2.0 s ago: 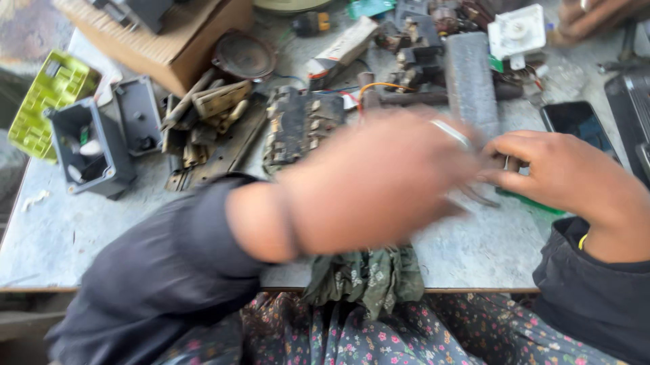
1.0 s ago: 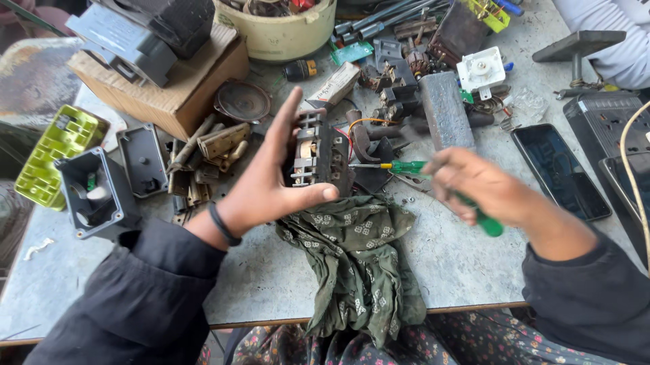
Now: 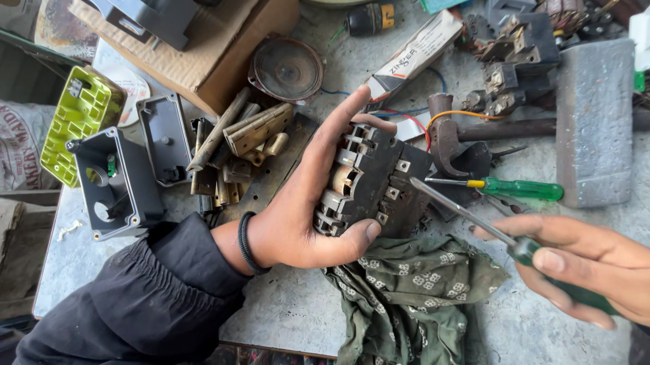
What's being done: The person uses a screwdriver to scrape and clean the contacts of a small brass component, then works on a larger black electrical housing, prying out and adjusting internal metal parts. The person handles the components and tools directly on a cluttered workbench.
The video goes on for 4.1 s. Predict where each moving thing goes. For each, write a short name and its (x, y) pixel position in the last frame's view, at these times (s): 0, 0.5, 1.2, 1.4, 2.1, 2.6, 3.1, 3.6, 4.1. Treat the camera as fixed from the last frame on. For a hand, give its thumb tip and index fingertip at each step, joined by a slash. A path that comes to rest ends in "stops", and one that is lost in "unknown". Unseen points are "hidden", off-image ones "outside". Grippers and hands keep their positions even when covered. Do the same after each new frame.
black electrical contactor housing: (366, 185) (376, 187) (386, 205) (393, 199) (372, 199) stops
black contactor cover plate: (398, 191) (405, 190) (412, 205) (420, 203) (402, 195) (401, 196) (403, 195) (395, 205) (401, 205)
large green-handled screwdriver: (518, 246) (519, 257) (509, 238) (462, 233) (501, 302) stops
left hand: (369, 232)/(353, 97) (374, 235)/(361, 100) (394, 266)/(369, 111) (398, 253)/(384, 105) (394, 251)/(363, 105) (391, 253)/(365, 107) (392, 252)/(368, 109) (390, 248)/(367, 112) (393, 254)/(371, 127)
right hand: (542, 253)/(496, 238) (541, 257)/(495, 248) (515, 263)/(512, 230) (494, 253)/(499, 224) (417, 198)/(426, 181) (416, 202)/(422, 186) (418, 197)/(423, 182) (435, 194)/(437, 179) (455, 178)/(440, 167)

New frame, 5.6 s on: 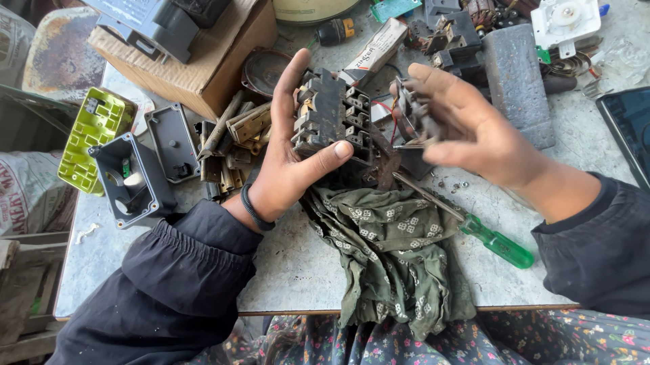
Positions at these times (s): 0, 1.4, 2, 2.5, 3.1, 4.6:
black electrical contactor housing: (330, 117) (340, 132) (346, 132) (348, 135) (343, 133) (354, 133)
black contactor cover plate: (411, 112) (405, 143) hidden hidden (388, 127) (430, 130)
small green screwdriver with yellow collar: (493, 149) (493, 149) (493, 149) (493, 149) hidden (479, 142)
left hand: (347, 149)/(299, 60) (321, 139)/(332, 74) (348, 154)/(351, 89) (347, 155)/(355, 90) (335, 148)/(342, 84) (328, 139)/(338, 66)
right hand: (427, 154)/(416, 68) (402, 159)/(396, 128) (386, 161)/(380, 137) (383, 159)/(381, 142) (397, 180)/(373, 177) (503, 149)/(510, 135)

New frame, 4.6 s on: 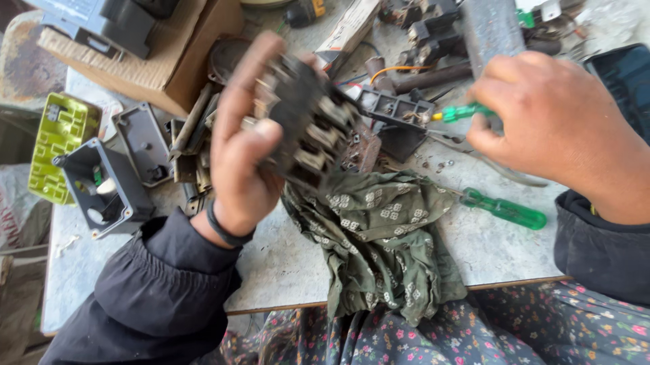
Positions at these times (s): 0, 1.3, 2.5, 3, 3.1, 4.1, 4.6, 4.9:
black electrical contactor housing: (301, 122) (283, 121) (308, 133) (314, 136) (314, 137) (317, 135) stops
small green screwdriver with yellow collar: (449, 115) (381, 189) (450, 142) (419, 179) (414, 175) (413, 171) (425, 173) (417, 179)
left hand: (269, 133)/(274, 49) (252, 127)/(248, 51) (294, 143)/(293, 77) (302, 143)/(302, 82) (302, 144)/(302, 83) (315, 144)/(309, 84) (316, 149)/(311, 81) (338, 166)/(323, 86)
right hand: (477, 120)/(484, 103) (411, 210)/(356, 194) (465, 158)/(432, 130) (440, 193)/(409, 166) (433, 192)/(401, 163) (428, 189)/(405, 157) (440, 184)/(413, 152) (434, 189)/(401, 161)

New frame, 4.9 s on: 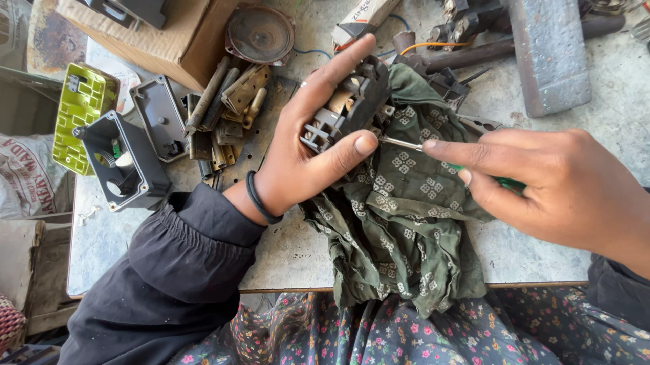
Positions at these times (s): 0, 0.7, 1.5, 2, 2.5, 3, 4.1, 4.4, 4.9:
black electrical contactor housing: (351, 105) (359, 114) (362, 114) (361, 112) (345, 111) (350, 109) (348, 115) (340, 112) (346, 111)
small green screwdriver with yellow collar: (457, 164) (459, 167) (456, 176) (457, 162) (443, 159) (425, 133) (427, 115) (425, 100) (480, 127)
left hand: (372, 147)/(359, 53) (384, 157)/(371, 61) (386, 159)/(373, 59) (383, 155)/(372, 59) (364, 138)/(359, 63) (360, 139)/(359, 63) (362, 142)/(360, 64) (350, 140)/(354, 63) (342, 135)/(354, 60)
right hand: (475, 176)/(440, 143) (481, 186)/(440, 154) (477, 190)/(434, 161) (480, 181)/(437, 143) (443, 177)/(410, 142) (448, 156)/(417, 129) (443, 144)/(407, 116) (432, 126)/(396, 101) (494, 147)/(460, 116)

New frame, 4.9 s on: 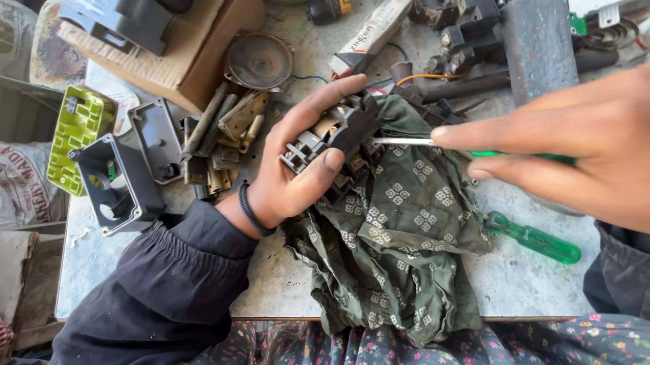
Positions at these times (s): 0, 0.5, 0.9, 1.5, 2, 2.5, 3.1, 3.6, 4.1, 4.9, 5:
black electrical contactor housing: (340, 137) (339, 138) (339, 139) (342, 146) (335, 148) (332, 149) (330, 149) (328, 148) (322, 145) (318, 136) (317, 129)
small green screwdriver with yellow collar: (472, 151) (410, 137) (437, 121) (437, 125) (432, 128) (432, 123) (449, 140) (437, 144) (434, 142) (423, 146) (427, 141)
left hand: (336, 160)/(348, 89) (349, 172)/(350, 90) (348, 169)/(352, 88) (338, 151)/(353, 83) (320, 142)/(351, 85) (315, 140)/(348, 89) (314, 145)/(344, 90) (316, 140)/(347, 86) (302, 132)/(340, 75) (283, 97)/(337, 57) (285, 91)/(336, 54)
right hand: (487, 171)/(452, 141) (452, 170)/(411, 135) (455, 146)/(426, 115) (419, 143)/(445, 116) (429, 144)/(453, 123) (417, 146)/(428, 120) (440, 158)/(476, 141) (427, 164)/(461, 143) (415, 160)/(429, 145) (415, 161)/(426, 150) (415, 155)/(429, 148)

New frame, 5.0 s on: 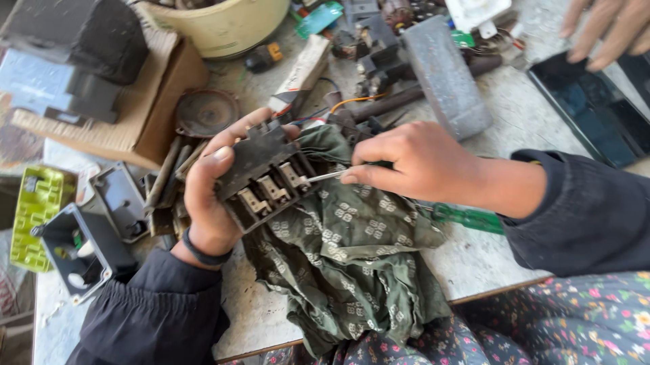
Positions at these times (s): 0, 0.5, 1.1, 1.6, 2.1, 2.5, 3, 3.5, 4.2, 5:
black electrical contactor housing: (262, 174) (265, 168) (269, 181) (266, 179) (264, 180) (266, 179) (258, 188) (257, 197) (260, 209) (301, 215)
small green screwdriver with yellow collar: (360, 168) (365, 159) (364, 170) (359, 166) (358, 166) (357, 166) (357, 174) (360, 183) (363, 199) (381, 205)
left hand: (225, 149)/(270, 112) (228, 147)/(266, 103) (235, 163)/(269, 118) (235, 169)/(264, 121) (233, 167)/(261, 122) (231, 169)/(264, 123) (214, 177)/(253, 127) (209, 182)/(255, 130) (223, 200)/(262, 146) (293, 244)/(301, 177)
right hand: (351, 181)/(365, 174) (348, 177)/(372, 161) (344, 187)/(366, 171) (339, 182)/(360, 164) (341, 181)/(355, 164) (339, 182)/(356, 165) (340, 186)/(359, 177) (340, 194)/(366, 194) (347, 222)/(341, 182) (365, 224)/(354, 201)

